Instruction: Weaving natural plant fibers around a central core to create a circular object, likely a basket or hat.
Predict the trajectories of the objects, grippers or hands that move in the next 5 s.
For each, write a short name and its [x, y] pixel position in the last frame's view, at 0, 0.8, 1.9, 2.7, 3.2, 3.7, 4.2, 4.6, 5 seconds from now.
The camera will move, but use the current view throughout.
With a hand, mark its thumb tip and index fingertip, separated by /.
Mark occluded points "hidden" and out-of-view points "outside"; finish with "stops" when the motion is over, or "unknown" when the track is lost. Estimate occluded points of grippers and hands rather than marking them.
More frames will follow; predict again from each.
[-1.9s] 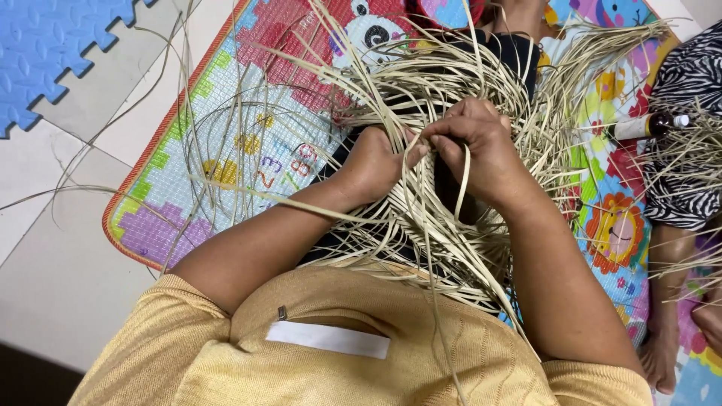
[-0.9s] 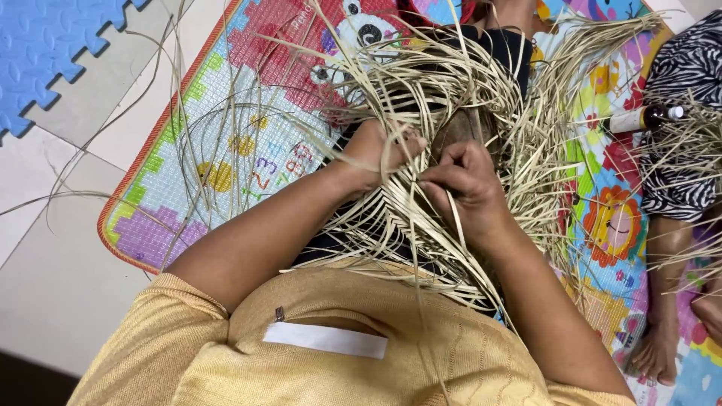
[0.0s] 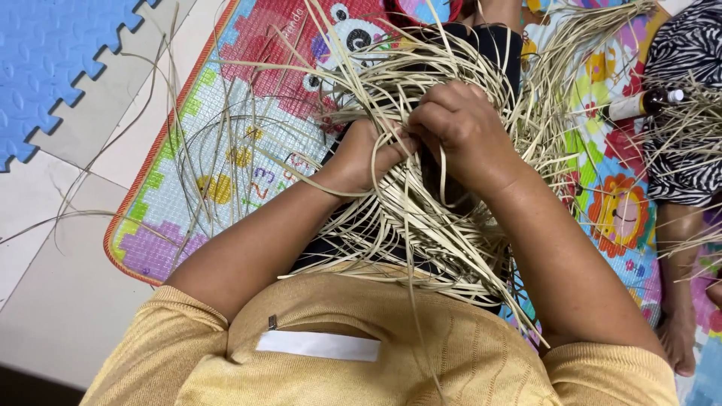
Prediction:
woven straw piece around a brown core: [431, 169] [435, 171] [435, 166] [437, 169] [438, 164] [446, 164] [433, 163] [427, 165] [434, 166]
left hand: [419, 141]/[411, 145] [408, 147]/[409, 147] [422, 130]/[400, 138] [422, 124]/[411, 133] [418, 121]/[406, 130] outside [302, 151]/[286, 143] [388, 159]/[376, 159] [389, 157]/[386, 160]
right hand: [413, 120]/[416, 121] [417, 133]/[426, 135] [430, 117]/[434, 115] [432, 142]/[428, 130] [438, 217]/[418, 227] [481, 228]/[449, 235] [481, 223]/[453, 218] [448, 242]/[431, 229] [519, 223]/[506, 229]

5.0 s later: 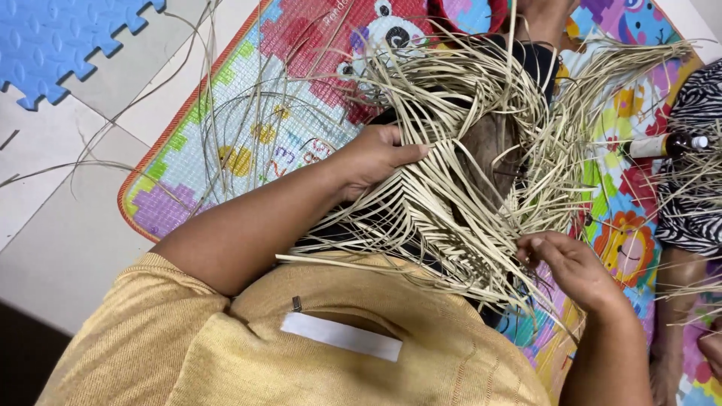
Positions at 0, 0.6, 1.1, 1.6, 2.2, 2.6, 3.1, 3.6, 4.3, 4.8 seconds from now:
left hand: [423, 154]/[417, 156] [411, 152]/[410, 157] [403, 155]/[410, 159] [401, 157]/[407, 160] [401, 151]/[410, 159] [421, 148]/[416, 162] [414, 149]/[398, 165] [414, 149]/[400, 165] [399, 161]/[407, 165] [392, 164]/[404, 168]
right hand: [536, 242]/[521, 245] [441, 196]/[428, 173] [432, 188]/[429, 174] [443, 151]/[439, 143] [428, 171]/[421, 159] [464, 158]/[456, 152] [437, 170]/[443, 154] [433, 175]/[432, 161] [433, 186]/[424, 162] [433, 173]/[429, 158]

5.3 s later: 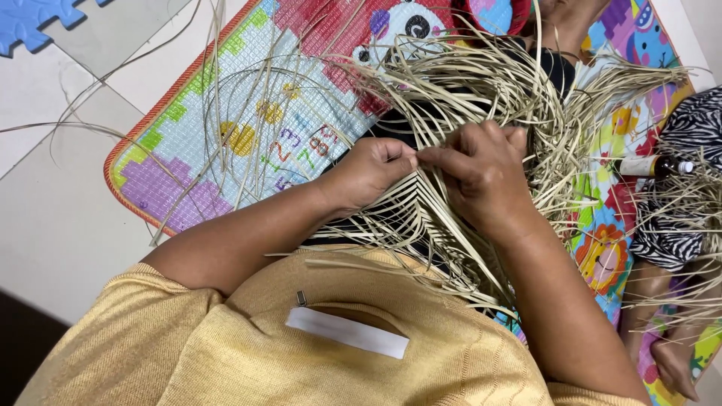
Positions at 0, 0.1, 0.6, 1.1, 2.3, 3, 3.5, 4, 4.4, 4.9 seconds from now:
left hand: [411, 162]/[420, 165] [413, 162]/[420, 165] [415, 167]/[424, 170] [412, 170]/[421, 175] [412, 169]/[406, 177] [419, 162]/[419, 163] [416, 156]/[412, 163] [416, 159]/[415, 160] [412, 153]/[404, 161] [420, 159]/[413, 165]
right hand: [436, 162]/[423, 160] [440, 157]/[428, 156] [435, 160]/[431, 155] [426, 193]/[424, 184] [467, 154]/[486, 86] [425, 160]/[429, 154] [439, 174]/[422, 172] [471, 137]/[466, 120] [449, 177]/[448, 165] [448, 184]/[450, 163]

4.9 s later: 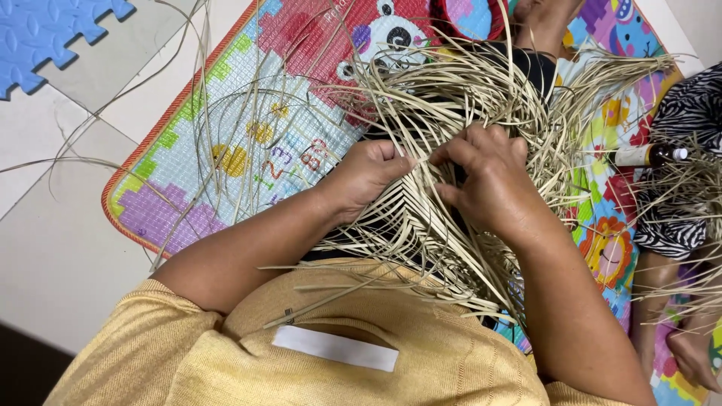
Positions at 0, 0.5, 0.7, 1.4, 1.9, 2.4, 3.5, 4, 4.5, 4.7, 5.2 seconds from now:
left hand: [408, 163]/[402, 169] [412, 164]/[410, 171] [407, 164]/[409, 171] [417, 165]/[418, 163] [412, 158]/[410, 156] [413, 160]/[410, 165] [416, 160]/[411, 165] [420, 163]/[415, 167] [423, 166]/[427, 162] [421, 163]/[421, 157] [416, 157]/[414, 157]
right hand: [437, 185]/[436, 164] [422, 162]/[419, 153] [424, 174]/[420, 169] [423, 89]/[428, 75] [423, 153]/[420, 150] [419, 149]/[417, 150] [435, 180]/[437, 177] [456, 162]/[453, 155] [419, 154]/[419, 150] [470, 117]/[453, 79] [441, 165]/[441, 157]

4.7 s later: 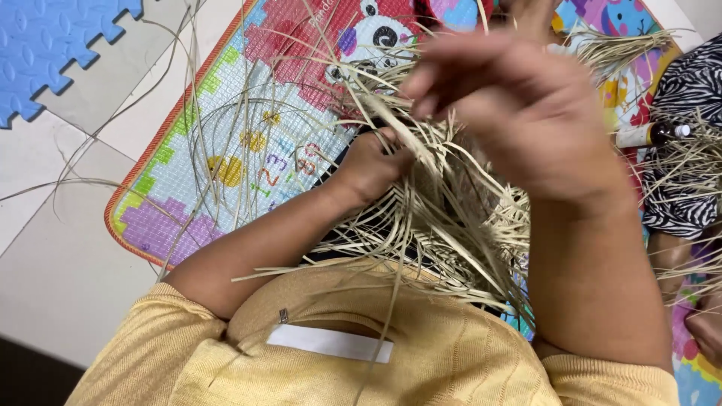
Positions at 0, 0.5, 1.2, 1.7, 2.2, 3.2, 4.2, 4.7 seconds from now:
left hand: [415, 158]/[416, 152] [410, 152]/[408, 152] [408, 153]/[401, 153] [396, 153]/[398, 152] [403, 149]/[406, 148] [409, 158]/[406, 159] stops
right hand: [451, 109]/[431, 71] [435, 159]/[435, 150] [481, 137]/[475, 128] [449, 181]/[442, 156] [441, 170]/[432, 149] [420, 157]/[415, 149] [438, 159]/[427, 155] [422, 116]/[421, 128]

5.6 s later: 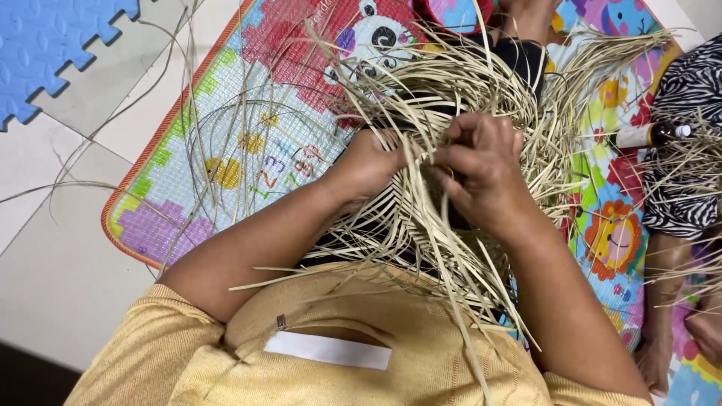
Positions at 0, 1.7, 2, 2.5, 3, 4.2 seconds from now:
left hand: [417, 154]/[417, 157] outside [284, 105]/[269, 101] [445, 149]/[419, 149] [428, 154]/[421, 154] outside
right hand: [440, 170]/[434, 162] [427, 226]/[404, 233] [414, 233]/[397, 230] [408, 254]/[408, 253] [545, 292]/[547, 295] [426, 236]/[423, 203]

